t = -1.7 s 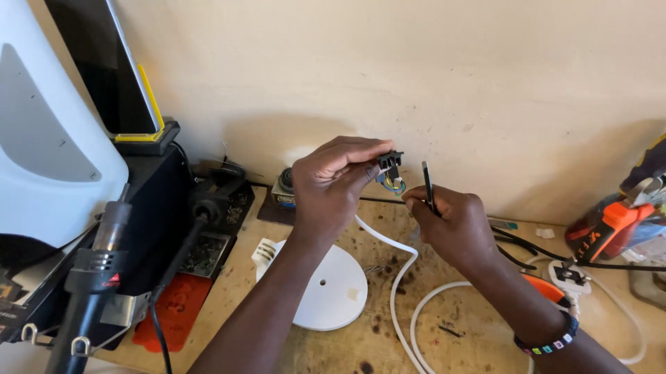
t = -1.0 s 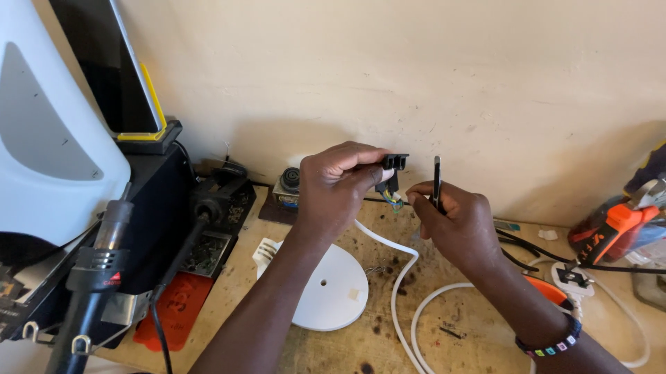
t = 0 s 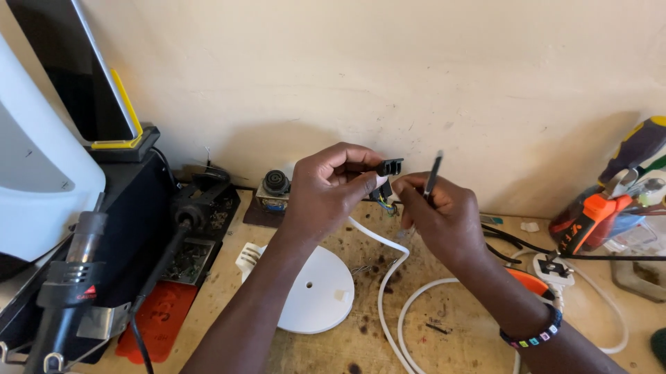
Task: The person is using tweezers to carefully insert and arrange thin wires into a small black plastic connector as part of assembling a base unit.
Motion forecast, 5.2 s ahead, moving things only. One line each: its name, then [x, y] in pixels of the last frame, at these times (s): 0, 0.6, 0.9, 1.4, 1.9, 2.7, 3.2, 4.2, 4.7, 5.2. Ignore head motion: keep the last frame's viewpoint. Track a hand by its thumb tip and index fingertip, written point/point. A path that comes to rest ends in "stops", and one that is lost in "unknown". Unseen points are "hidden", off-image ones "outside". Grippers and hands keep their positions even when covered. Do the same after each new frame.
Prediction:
black and silver tweezers: [430, 185] [466, 169] [450, 201] [426, 235] [422, 242] [428, 256] [428, 251] [424, 247] [427, 241] [429, 239]
left hand: [377, 179]/[381, 158] [379, 176]/[375, 158] [380, 174]/[377, 163] [385, 181]/[387, 169] [389, 183]/[393, 165] [385, 178]/[389, 164] [383, 178]/[381, 156] [384, 179]/[378, 155] [385, 178]/[387, 155] [390, 180]/[394, 160]
right hand: [399, 183]/[393, 186] [421, 176]/[433, 172] [404, 192]/[420, 190] [396, 202]/[407, 208] [405, 198]/[405, 215] [407, 211]/[414, 218] [411, 209]/[415, 216] [404, 209]/[409, 212] [410, 195]/[408, 209] [413, 192]/[410, 206]

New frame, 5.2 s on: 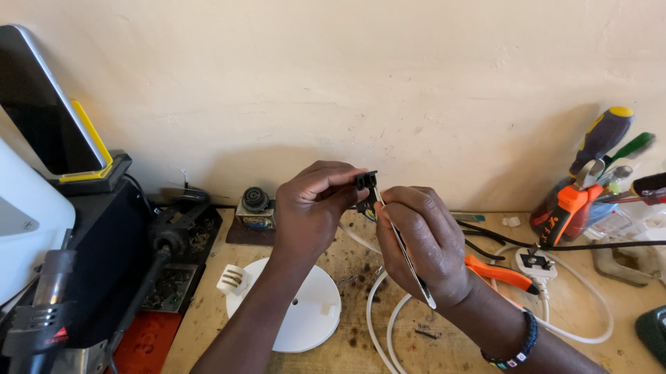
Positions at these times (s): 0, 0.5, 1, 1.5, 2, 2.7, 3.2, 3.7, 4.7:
black and silver tweezers: [402, 246] [404, 245] [419, 228] [430, 215] [429, 216] [430, 215] stops
left hand: [364, 188]/[365, 168] [361, 185]/[357, 166] [362, 186]/[365, 167] [366, 188]/[369, 171] [373, 190]/[371, 172] [376, 192]/[379, 178] [377, 197]/[384, 183] [383, 191]/[380, 176] [379, 191]/[377, 174]
right hand: [383, 200]/[380, 215] [378, 207]/[382, 216] [380, 193]/[391, 191] [381, 193]/[395, 186] [378, 195]/[390, 191] [377, 192]/[385, 191] [379, 189]/[390, 187] stops

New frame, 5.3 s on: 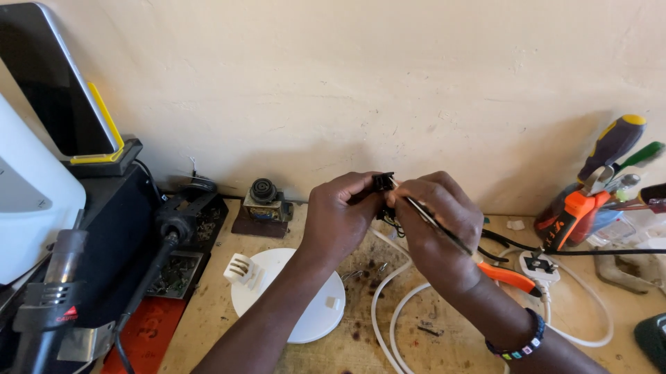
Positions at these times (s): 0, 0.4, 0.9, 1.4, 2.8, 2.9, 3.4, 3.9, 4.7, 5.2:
black and silver tweezers: [429, 217] [431, 222] [445, 214] [427, 226] [448, 203] stops
left hand: [391, 189]/[394, 172] [393, 192]/[401, 172] [389, 188]/[393, 174] [391, 190]/[395, 179] [388, 186]/[388, 170] [386, 187]/[386, 169] [388, 186]/[380, 164] [393, 187]/[379, 175] stops
right hand: [384, 191]/[391, 191] [388, 190]/[389, 191] [391, 191]/[409, 185] [392, 192]/[390, 197] [393, 187]/[409, 181] [397, 184]/[413, 179] stops

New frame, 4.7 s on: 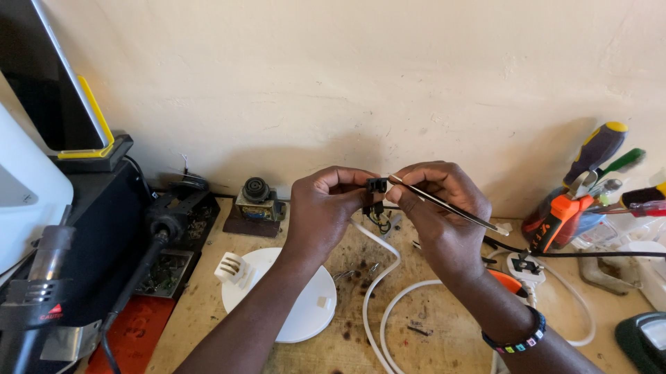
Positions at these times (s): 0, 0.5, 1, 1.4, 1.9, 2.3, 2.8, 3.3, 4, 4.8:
black and silver tweezers: [445, 205] [445, 205] [444, 206] [443, 206] [441, 208] [436, 209] [434, 207] [447, 207] [427, 221] [415, 214]
left hand: [386, 192]/[375, 177] [385, 191]/[375, 177] [383, 192]/[375, 177] [380, 190]/[371, 177] [378, 194]/[368, 175] [375, 196]/[367, 171] [378, 203]/[369, 171] [372, 200]/[362, 173] [364, 193]/[356, 172] [357, 188]/[362, 179]
right hand: [394, 186]/[411, 182] [394, 187]/[410, 183] [392, 189]/[408, 184] [392, 189]/[408, 184] [389, 191]/[404, 186] [386, 191]/[399, 185] [384, 190]/[396, 183] [390, 190]/[405, 185] [372, 202]/[388, 196] [375, 201]/[381, 201]

